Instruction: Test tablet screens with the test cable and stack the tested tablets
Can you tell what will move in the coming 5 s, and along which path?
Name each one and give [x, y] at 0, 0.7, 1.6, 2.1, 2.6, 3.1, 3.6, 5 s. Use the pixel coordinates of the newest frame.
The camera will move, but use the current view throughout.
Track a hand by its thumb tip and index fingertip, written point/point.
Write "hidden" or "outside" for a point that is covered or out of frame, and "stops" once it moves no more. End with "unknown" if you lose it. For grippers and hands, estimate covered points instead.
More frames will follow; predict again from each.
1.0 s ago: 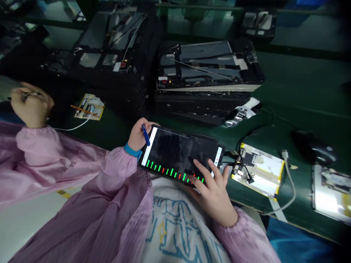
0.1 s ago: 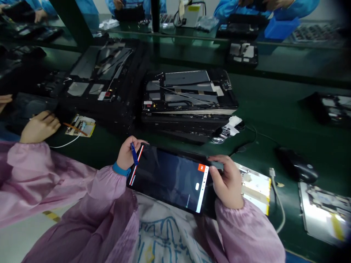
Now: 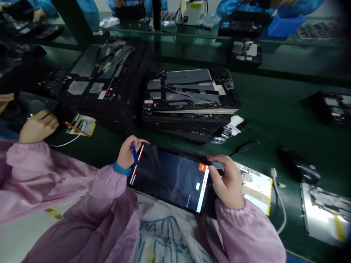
blue pen: [134, 153] [138, 153] [139, 153] [138, 154] [139, 151] stops
right hand: [210, 165]/[210, 161] [209, 164]/[209, 162] [211, 166]/[211, 164] [206, 181]/[210, 170] [198, 205]/[208, 181] [245, 182]/[252, 168] [243, 182]/[233, 173] [236, 184]/[233, 185]

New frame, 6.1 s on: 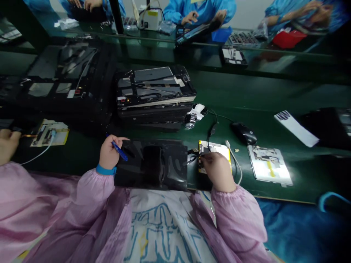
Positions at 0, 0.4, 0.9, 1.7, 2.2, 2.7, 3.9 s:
black tablet screen assembly: [151, 164] [151, 165] [152, 164] [151, 167] [165, 168] [158, 163] [156, 159]
blue pen: [118, 150] [119, 151] [119, 149] [105, 162] [79, 199] hidden [158, 170]
left hand: [123, 140]/[118, 145] [123, 141]/[118, 145] [124, 140]/[119, 144] [114, 145]/[107, 152] [102, 186]/[89, 202] unknown
right hand: [203, 157]/[202, 160] [203, 156]/[203, 160] [203, 156]/[204, 161] [203, 162]/[200, 148] [204, 166]/[200, 162] [174, 162]/[170, 153] [191, 124]/[190, 126]

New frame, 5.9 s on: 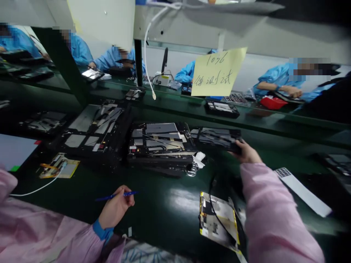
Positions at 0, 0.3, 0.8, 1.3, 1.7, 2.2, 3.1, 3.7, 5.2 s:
black tablet screen assembly: hidden [192, 133] [187, 139] [178, 150] stops
black tablet screen assembly: [161, 138] [161, 138] [165, 144] [164, 222] [157, 219] [161, 217] [166, 251] hidden [201, 220]
blue pen: [117, 196] [119, 197] [118, 202] [107, 206] [113, 208] [112, 209] outside [103, 214] [202, 207]
left hand: [125, 189]/[128, 193] [129, 190]/[131, 194] [129, 196]/[131, 200] [121, 194]/[123, 192] [127, 201]/[126, 196] [131, 201]/[125, 200] [103, 239]/[106, 236] [123, 204]/[113, 200] [205, 202]/[207, 203]

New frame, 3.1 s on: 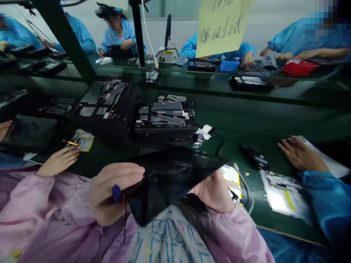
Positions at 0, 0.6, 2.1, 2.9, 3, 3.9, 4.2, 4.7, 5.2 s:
black tablet screen assembly: [167, 179] hidden [200, 166] stops
blue pen: [116, 193] [116, 169] [204, 169] [206, 170] [207, 170] [208, 171] [209, 160] [213, 180] [217, 178]
left hand: [118, 179]/[120, 177] [133, 163]/[124, 160] [208, 165]/[210, 165] [209, 168]/[211, 165] [210, 168]/[211, 165] [210, 167]/[211, 165] [222, 160]/[216, 157] [220, 178]/[220, 174] [233, 182]/[228, 177]

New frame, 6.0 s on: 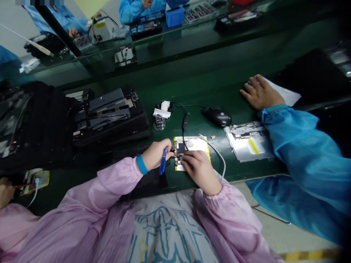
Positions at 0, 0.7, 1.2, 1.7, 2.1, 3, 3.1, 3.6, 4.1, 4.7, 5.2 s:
black tablet screen assembly: [136, 174] [136, 174] [136, 174] [122, 182] [116, 188] [104, 199] [103, 199] [98, 202] [98, 199] [97, 202] [92, 199]
blue pen: [163, 161] [167, 163] [157, 165] [100, 175] [101, 177] [100, 179] [100, 179] [99, 180] [100, 178] [94, 180] [85, 183]
clear protective film: hidden hidden hidden hidden hidden hidden hidden hidden hidden [121, 181] [150, 175]
left hand: [172, 155]/[168, 153] [172, 155]/[169, 154] [166, 157]/[161, 154] [105, 167]/[100, 167] [103, 170]/[98, 170] [101, 169]/[99, 170] [101, 169]/[100, 171] [100, 171]/[99, 171] [101, 174]/[99, 170] [98, 174]/[96, 171] [95, 174]/[91, 173]
right hand: [183, 161]/[180, 158] [182, 162]/[177, 157] [181, 164]/[177, 156] [189, 156]/[186, 145] [186, 156]/[187, 143] [133, 204]/[131, 190] [130, 210]/[126, 197] [126, 208]/[117, 193] [124, 200]/[113, 182] [106, 163]/[98, 164] [154, 171]/[157, 170]

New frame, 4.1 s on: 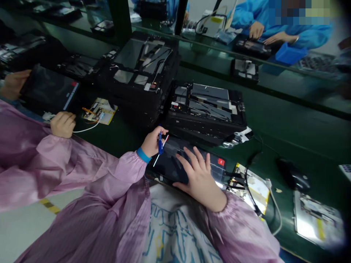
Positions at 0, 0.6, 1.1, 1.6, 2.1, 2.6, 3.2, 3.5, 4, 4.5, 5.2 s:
black tablet screen assembly: [188, 165] [184, 167] [188, 166] [197, 169] [195, 167] stops
blue pen: [160, 143] [155, 141] [151, 138] [152, 135] [158, 140] [156, 138] stops
clear protective film: hidden [179, 159] [220, 174] [219, 178] [208, 191] [201, 186] [242, 176] [245, 170] [199, 170] [256, 182] [216, 177]
left hand: [162, 140]/[165, 135] [161, 138]/[162, 135] [161, 137]/[161, 134] [169, 131]/[164, 130] [175, 138]/[165, 133] [175, 135]/[165, 132] [175, 136]/[166, 131] [175, 136]/[166, 131] [175, 136]/[166, 132] [174, 136]/[166, 132] [173, 134]/[166, 132]
right hand: [175, 177]/[177, 155] [174, 134]/[167, 130] [232, 175]/[230, 176] [241, 188]/[239, 189] [217, 208]/[212, 209] [179, 213]/[174, 217] [287, 152]/[292, 155] [301, 133]/[306, 138] [197, 169]/[188, 155] [272, 153]/[271, 154] [226, 161]/[221, 150]

